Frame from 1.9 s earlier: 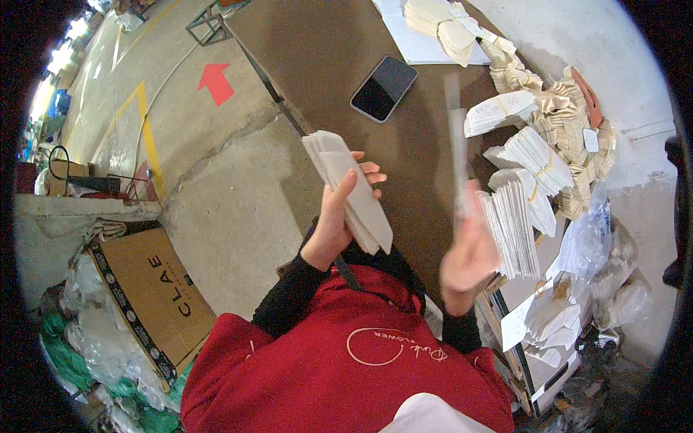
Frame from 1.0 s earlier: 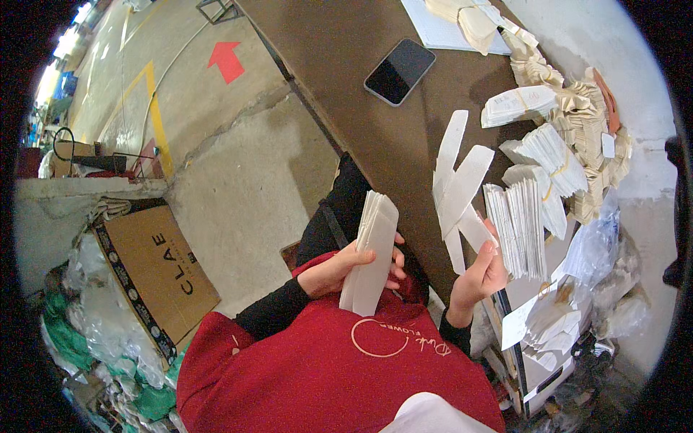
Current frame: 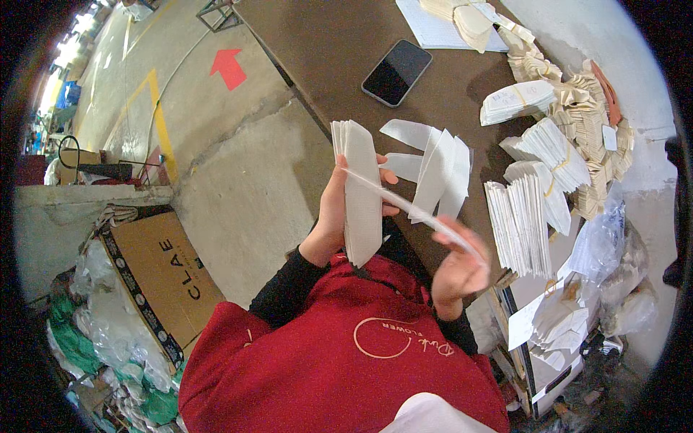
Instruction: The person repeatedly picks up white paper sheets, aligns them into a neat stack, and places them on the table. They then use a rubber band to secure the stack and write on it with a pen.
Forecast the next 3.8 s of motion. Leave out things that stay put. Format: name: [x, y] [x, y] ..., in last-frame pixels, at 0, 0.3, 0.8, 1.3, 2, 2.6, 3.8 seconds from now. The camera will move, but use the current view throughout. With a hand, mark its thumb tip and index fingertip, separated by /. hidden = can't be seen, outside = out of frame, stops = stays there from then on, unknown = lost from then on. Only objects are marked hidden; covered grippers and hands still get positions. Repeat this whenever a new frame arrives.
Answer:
thin stack of white paper strips: [358, 193] [372, 196] [339, 195] [378, 171] [370, 174] [317, 169] [336, 166]
loose white paper strips: [435, 169] [435, 169] [439, 165] [415, 176] [408, 182] [491, 177] [533, 211]
left hand: [334, 151]/[384, 158] [345, 161]/[394, 157] [352, 172]/[355, 163] [405, 178]/[394, 156] [384, 174]/[392, 159] [301, 139]/[327, 132] [335, 130]/[355, 129]
right hand: [466, 253]/[442, 224] [391, 249]/[380, 235] [409, 214]/[425, 180] [399, 234]/[408, 215] [373, 232]/[387, 209] [532, 230]/[515, 212] [543, 272]/[552, 248]

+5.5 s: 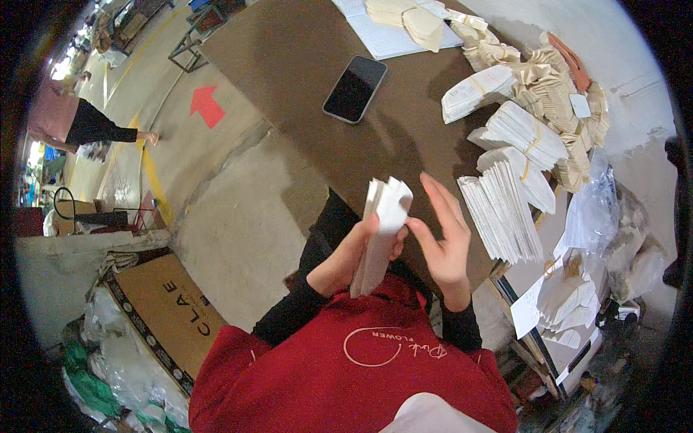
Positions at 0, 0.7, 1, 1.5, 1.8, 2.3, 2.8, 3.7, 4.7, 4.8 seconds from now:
thin stack of white paper strips: [378, 236] [373, 231] [387, 245] [349, 204] [388, 241] [399, 251] [378, 218] [389, 227] [373, 210] [394, 214]
left hand: [368, 210]/[404, 216] [360, 198]/[394, 210] [393, 222]/[418, 226] [336, 171]/[368, 176] [394, 223]/[414, 223] [411, 230]/[426, 233] [359, 181]/[410, 198] [381, 191]/[414, 206] [383, 199]/[387, 184] [407, 205]/[417, 185]
right hand: [414, 220]/[417, 195] [446, 251]/[443, 243] [416, 215]/[416, 195] [496, 316]/[491, 308] [434, 224]/[436, 211] [435, 222]/[448, 203] [471, 281]/[478, 271] [446, 219]/[445, 209] [376, 268]/[409, 202] [401, 261]/[434, 199]

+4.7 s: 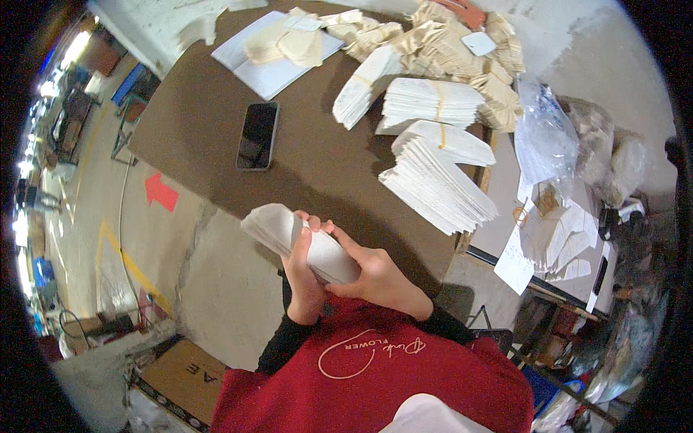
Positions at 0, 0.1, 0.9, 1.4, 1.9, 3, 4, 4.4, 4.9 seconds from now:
thick stack of white paper strips: [436, 186] [436, 186] [435, 186] [399, 237] [395, 251] [402, 238] [341, 226] [333, 214] [375, 252]
yellow rubber band: hidden hidden hidden hidden hidden hidden hidden [410, 198] [336, 255]
left hand: [304, 231]/[306, 214] [318, 230]/[328, 206] [405, 144]/[412, 160] [355, 263]/[383, 179] [383, 290]/[407, 225] [389, 269]/[413, 208] [306, 234]/[341, 216] [308, 234]/[344, 217] [366, 258]/[388, 249]
right hand: [332, 291]/[336, 220] [344, 279]/[351, 210] [466, 189]/[470, 172] [412, 278]/[423, 234] [399, 302]/[419, 242] [522, 221]/[523, 222] [386, 207]/[385, 191] [457, 171]/[423, 150] [408, 298]/[345, 245]

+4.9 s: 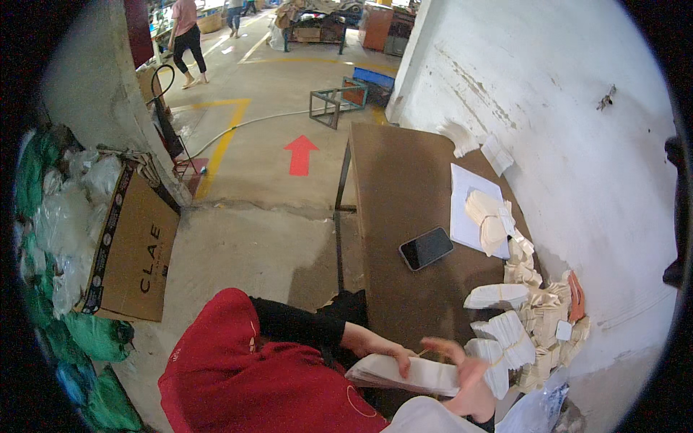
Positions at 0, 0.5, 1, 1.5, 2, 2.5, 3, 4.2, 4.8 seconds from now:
thick stack of white paper strips: [405, 375] [397, 289] [398, 308] [355, 363] [359, 376] [405, 333] [435, 300] [435, 302] [446, 280]
yellow rubber band: [422, 355] [409, 338] [435, 349] [432, 375] [385, 388] [391, 344] [433, 304] [437, 303] [446, 276]
blue ballpoint pen: [467, 385] [467, 385] [467, 385] [467, 385] [467, 385] [467, 385] [458, 382] [422, 410] [472, 341]
left hand: [408, 372]/[411, 381] [368, 272]/[392, 286] [374, 286]/[402, 293] [348, 344]/[349, 364] [359, 375]/[373, 376] [401, 335]/[415, 321] [420, 318]/[448, 285] [398, 323]/[419, 295] [423, 284]/[423, 268]
right hand: [419, 410]/[437, 356] [465, 392]/[441, 402] [507, 373]/[534, 380] [405, 403]/[425, 338] [371, 398]/[393, 376] [391, 372]/[389, 357] [451, 393]/[458, 391] [416, 390]/[420, 387] [448, 305]/[461, 314]

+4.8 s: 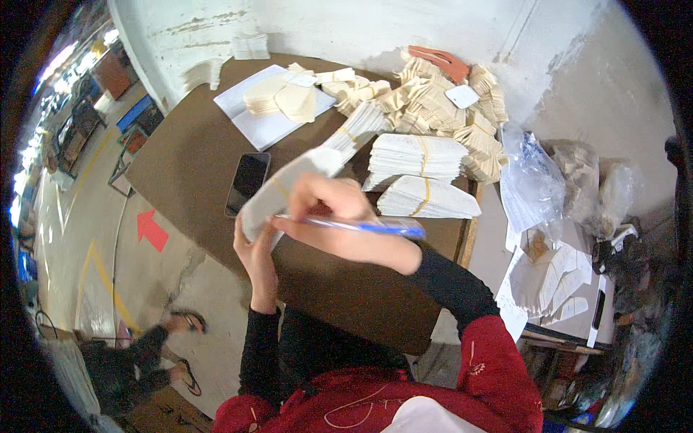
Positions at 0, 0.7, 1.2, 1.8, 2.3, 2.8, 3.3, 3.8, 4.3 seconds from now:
thick stack of white paper strips: [288, 191] [279, 203] [279, 205] [279, 203] [273, 198] [267, 194] [262, 192] stops
blue ballpoint pen: [352, 225] [277, 157] [280, 153] [284, 151] [293, 137] [293, 151] [285, 152] stops
left hand: [270, 221]/[258, 207] [283, 227]/[253, 203] [283, 225]/[252, 202] [280, 225]/[252, 202] [256, 223]/[235, 206] [243, 217]/[225, 214] [232, 219]/[228, 212] unknown
right hand: [283, 225]/[304, 217] [252, 195]/[280, 190] [256, 192]/[279, 189] [263, 193]/[284, 186] [257, 187]/[273, 179] [243, 180]/[254, 177] [237, 177]/[252, 177] stops

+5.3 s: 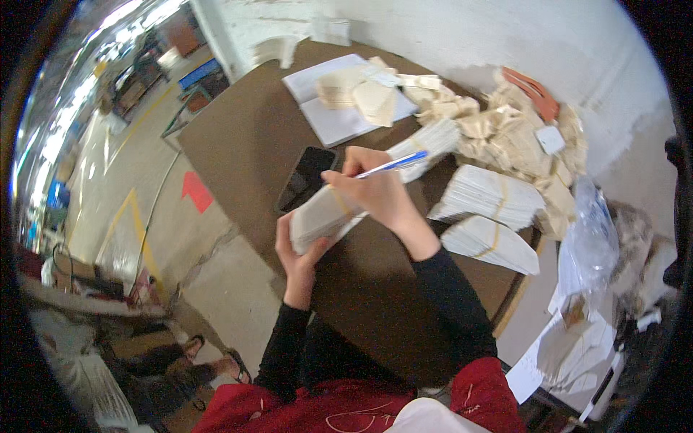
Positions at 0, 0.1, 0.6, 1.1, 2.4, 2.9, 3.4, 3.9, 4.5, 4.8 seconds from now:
blue ballpoint pen: [390, 165] [398, 167] [406, 164] [404, 163] [398, 159] [399, 154] [402, 155] [395, 157] [403, 152] [403, 150]
left hand: [324, 238]/[302, 216] [334, 242]/[309, 214] [339, 245]/[312, 212] [338, 243]/[313, 211] [323, 238]/[301, 213] [323, 234]/[301, 210] [324, 235]/[300, 210] [324, 234]/[300, 211] [319, 231]/[298, 209] [317, 230]/[297, 209]
right hand: [325, 176]/[356, 181] [333, 177]/[364, 182] [354, 171]/[377, 177] [354, 171]/[377, 173] [354, 163]/[375, 168] [356, 158]/[375, 164] [358, 157]/[375, 161] [362, 157]/[376, 160] [361, 170]/[378, 171] [362, 168]/[380, 168]

